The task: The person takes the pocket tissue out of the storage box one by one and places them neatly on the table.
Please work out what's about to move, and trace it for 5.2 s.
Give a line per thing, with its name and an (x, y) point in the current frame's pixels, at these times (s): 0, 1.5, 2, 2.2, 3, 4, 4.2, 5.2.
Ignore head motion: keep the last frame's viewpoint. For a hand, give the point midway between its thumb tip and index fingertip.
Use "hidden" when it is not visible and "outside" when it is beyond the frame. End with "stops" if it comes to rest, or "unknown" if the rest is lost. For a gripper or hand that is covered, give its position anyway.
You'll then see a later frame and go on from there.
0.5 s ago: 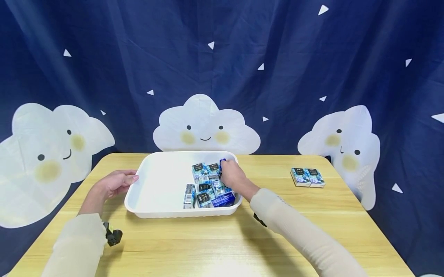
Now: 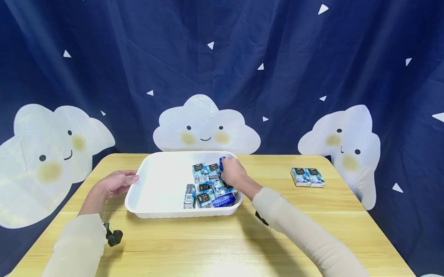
dark blue pocket tissue pack: (223, 163) (272, 167) (275, 171) (275, 171) (277, 173) (268, 174) (267, 174) (274, 174)
right hand: (222, 170) (274, 168) (278, 173) (278, 174) (280, 167) (267, 172) (265, 174) (274, 175)

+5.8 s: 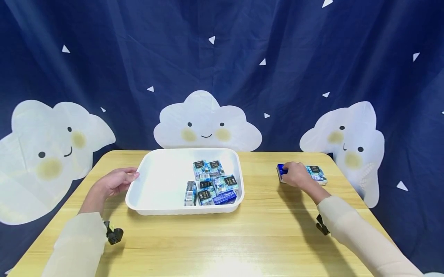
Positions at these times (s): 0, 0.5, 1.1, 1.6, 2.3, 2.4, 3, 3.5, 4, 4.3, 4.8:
right hand: (283, 172) (284, 173) (285, 173) (285, 174) (285, 174) (286, 174) (262, 163) (236, 159) (217, 167) (211, 172) (209, 179)

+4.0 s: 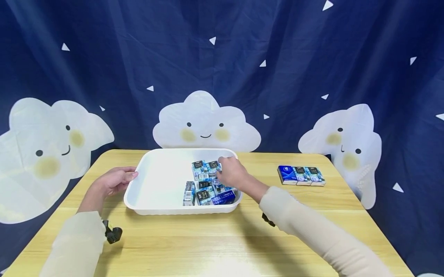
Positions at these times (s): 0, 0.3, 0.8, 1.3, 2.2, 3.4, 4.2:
light blue tissue pack with black label: (204, 185) (204, 185) (204, 185) (205, 185) (209, 169) (258, 170) (258, 175)
right hand: (217, 167) (210, 172) (208, 179) (209, 182) (213, 168) (263, 172) (260, 170)

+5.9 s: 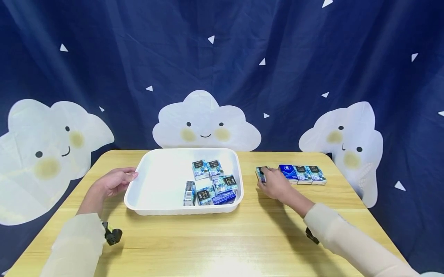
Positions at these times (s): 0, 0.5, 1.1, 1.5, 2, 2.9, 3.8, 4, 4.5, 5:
light blue tissue pack with black label: (264, 175) (268, 174) (272, 173) stops
right hand: (260, 177) (265, 177) (271, 175) (272, 174) (273, 175) (270, 172) (234, 158) (226, 158) (217, 161) (210, 171)

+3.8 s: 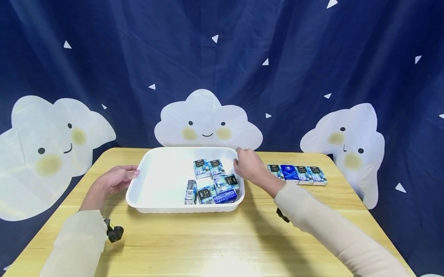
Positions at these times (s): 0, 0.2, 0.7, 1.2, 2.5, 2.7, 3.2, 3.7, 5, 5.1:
light blue tissue pack with black label: (216, 168) (216, 168) (216, 168) (216, 168) (215, 167) (215, 167) (214, 167) (217, 162) (252, 170) (251, 171)
right hand: (235, 158) (227, 158) (219, 160) (212, 170) (212, 177) (212, 176) (212, 174) (216, 166) (250, 170) (250, 172)

